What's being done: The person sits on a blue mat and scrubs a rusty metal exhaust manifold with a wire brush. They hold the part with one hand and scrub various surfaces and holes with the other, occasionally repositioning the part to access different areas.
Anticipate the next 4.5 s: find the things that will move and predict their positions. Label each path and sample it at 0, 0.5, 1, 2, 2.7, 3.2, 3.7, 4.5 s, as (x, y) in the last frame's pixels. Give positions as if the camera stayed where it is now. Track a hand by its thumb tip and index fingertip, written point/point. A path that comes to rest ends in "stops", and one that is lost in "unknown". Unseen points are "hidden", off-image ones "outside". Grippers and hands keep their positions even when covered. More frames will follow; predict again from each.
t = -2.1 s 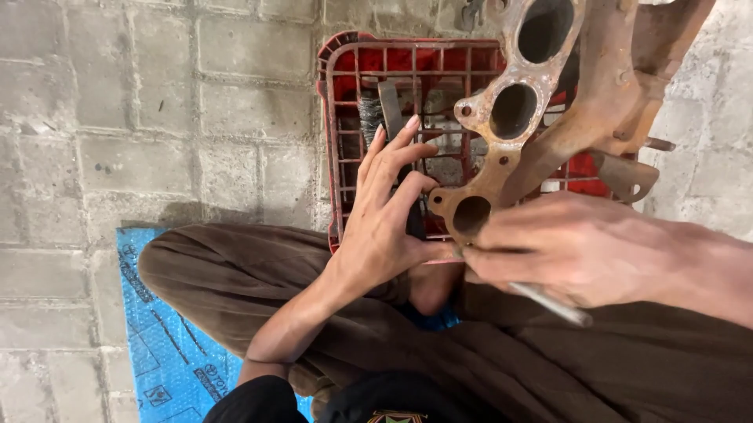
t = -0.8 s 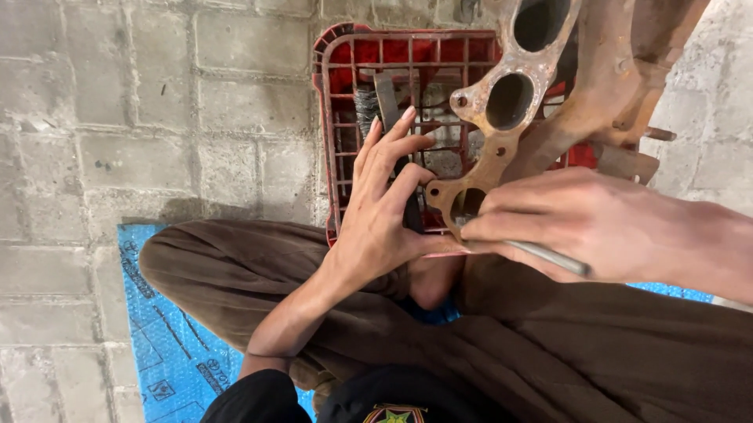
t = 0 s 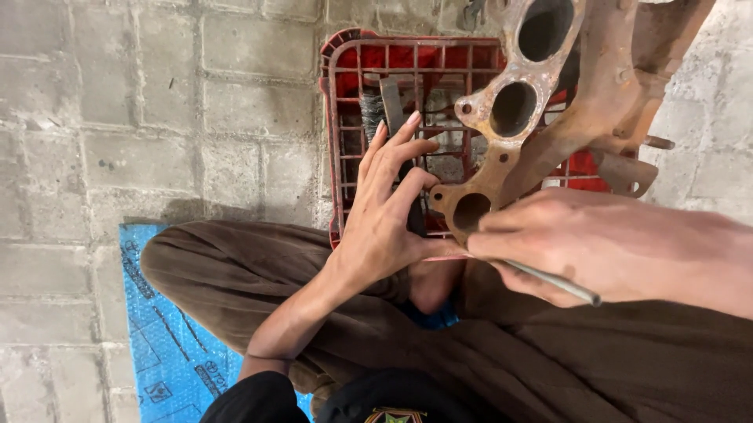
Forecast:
small wire brush with thin silver handle: (532, 271) (530, 264) (528, 264) (530, 259) (524, 257) (528, 262) (529, 268) (530, 259)
left hand: (474, 257)/(435, 190) (472, 252)/(434, 190) (473, 255)/(434, 189) (475, 259)/(436, 190) (485, 260)/(447, 178) (481, 260)/(449, 182) stops
right hand: (509, 264)/(493, 273) (518, 276)/(506, 291) (548, 258)/(525, 283) (510, 268)/(497, 278) (486, 258)/(486, 262) (494, 263)/(507, 275) (505, 266)/(496, 280) (487, 257)/(495, 266)

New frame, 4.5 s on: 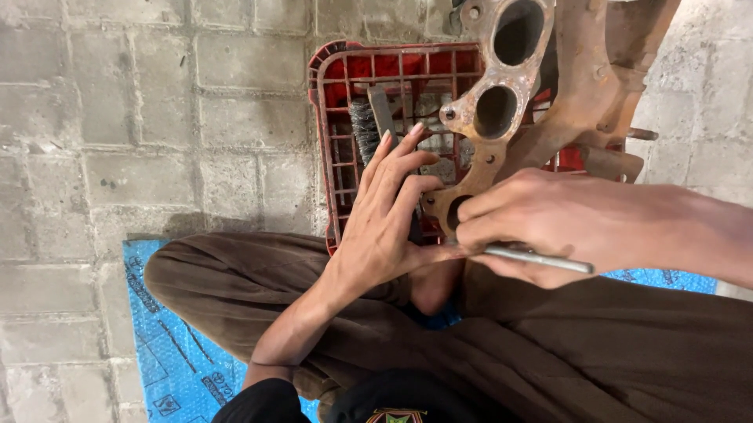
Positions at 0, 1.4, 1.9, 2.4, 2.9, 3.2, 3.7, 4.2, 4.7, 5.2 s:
small wire brush with thin silver handle: (522, 256) (537, 259) (573, 224) (609, 208) (551, 247) (633, 141) (554, 121) (575, 144) (738, 60) (645, 121)
left hand: (472, 254)/(443, 187) (476, 258)/(441, 189) (478, 256)/(442, 189) (481, 256)/(444, 189) (477, 255)/(447, 188) (481, 259)/(445, 189) (450, 179)/(462, 162) (458, 174)/(458, 169) (485, 263)/(464, 175) (486, 277)/(453, 188)
right hand: (481, 257)/(489, 265) (510, 261)/(497, 273) (527, 226)/(513, 234) (546, 213)/(535, 222) (518, 271)/(526, 284) (548, 154)/(541, 140) (511, 97)/(499, 93) (552, 124)/(542, 118) (637, 81)/(654, 37) (552, 145)/(548, 117)

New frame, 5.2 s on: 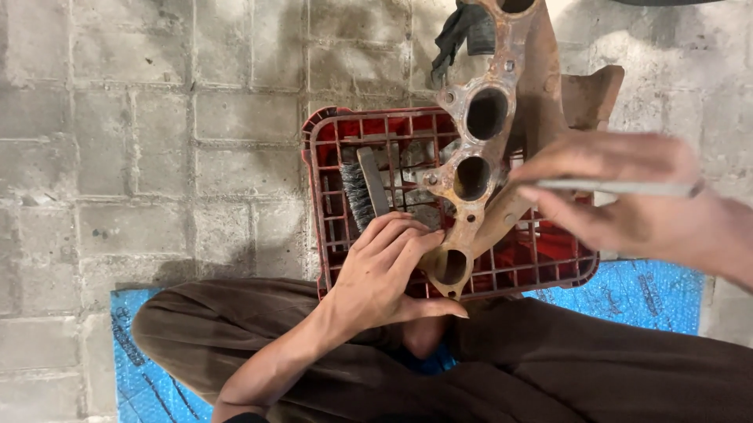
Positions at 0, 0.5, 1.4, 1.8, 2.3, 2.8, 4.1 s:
small wire brush with thin silver handle: (594, 186) (585, 200) (589, 196) (579, 223) (554, 321) (551, 327) (544, 318)
right hand: (521, 203)/(515, 180) (512, 197)/(515, 178) (517, 191)/(516, 187) (516, 214)/(498, 227) (495, 299)/(488, 291) (499, 298)/(490, 290) (495, 288)/(499, 287)

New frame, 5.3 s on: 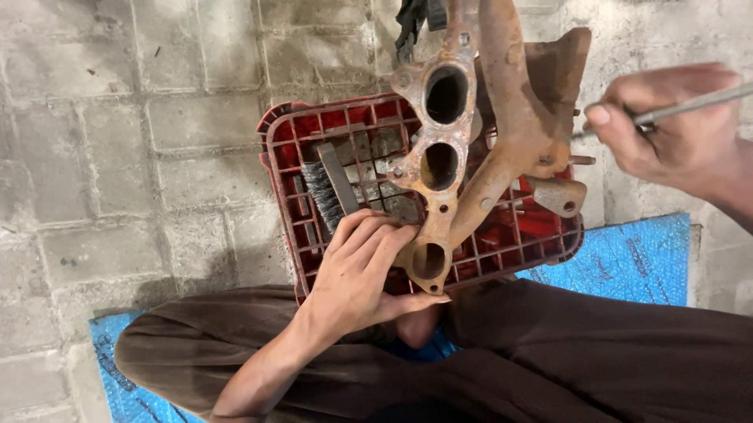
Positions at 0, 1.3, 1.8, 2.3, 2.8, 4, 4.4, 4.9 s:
small wire brush with thin silver handle: (665, 112) (648, 95) (647, 97) (655, 119) (653, 119) (645, 136) (648, 131) (638, 141)
right hand: (599, 109)/(616, 134) (550, 103)/(568, 107) (557, 98)/(580, 107) (589, 97)/(588, 124) (572, 95)/(579, 124) (564, 115)/(590, 144) (566, 111)/(592, 150) (561, 115)/(585, 145)

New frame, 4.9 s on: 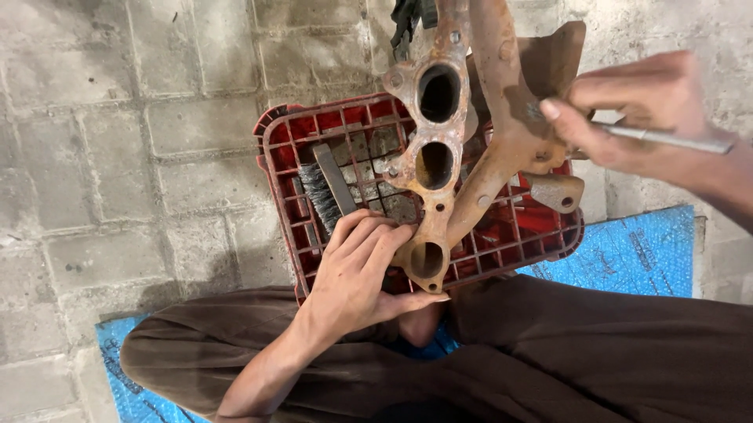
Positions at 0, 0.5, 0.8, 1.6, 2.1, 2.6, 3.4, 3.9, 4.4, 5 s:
rusty exhaust manifold: (460, 149) (462, 149) (460, 150) (459, 150) (459, 150) (459, 150) (439, 154) (439, 154) (439, 154) (434, 151)
small wire brush with thin silver handle: (631, 133) (610, 148) (612, 142) (615, 142) (605, 107) (618, 111) (591, 165) (604, 172) (601, 163) (584, 137)
left hand: (450, 301)/(409, 234) (451, 300)/(411, 233) (451, 301)/(410, 234) (451, 303)/(409, 235) (451, 302)/(409, 234) (451, 301)/(409, 235) (323, 346)/(326, 369) (397, 302)/(335, 369) (393, 410)/(387, 417) (442, 290)/(389, 215)
right hand: (553, 108)/(578, 139) (532, 139)/(572, 174) (533, 148)/(565, 174) (526, 149)/(557, 170) (538, 107)/(551, 95) (572, 100)/(574, 93) (583, 167)/(569, 148) (608, 180)/(583, 160) (601, 175)/(577, 153) (572, 134)/(563, 114)

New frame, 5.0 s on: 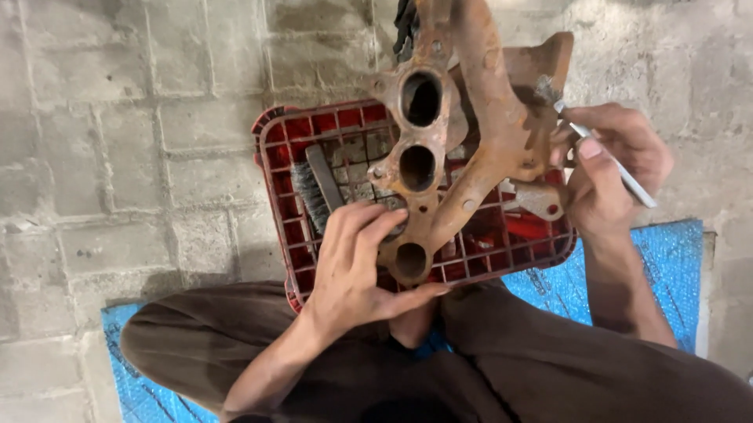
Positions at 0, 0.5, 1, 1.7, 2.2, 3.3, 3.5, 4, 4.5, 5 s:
small wire brush with thin silver handle: (593, 143) (563, 170) (575, 191) (548, 237) (550, 246) (511, 272) (535, 233) (548, 194) (539, 222) (506, 244)
left hand: (446, 290)/(395, 214) (440, 270)/(398, 219) (437, 267)/(400, 235) (453, 294)/(398, 237) (453, 295)/(399, 238) (452, 295)/(400, 238) (450, 295)/(399, 240) stops
right hand: (581, 140)/(573, 121) (549, 163)/(553, 151) (557, 185)/(542, 171) (522, 239)/(521, 235) (521, 241)/(523, 237) (491, 267)/(498, 264) (502, 223)/(508, 220) (497, 200)/(508, 207) (496, 211)/(504, 216) (478, 224)/(483, 230)

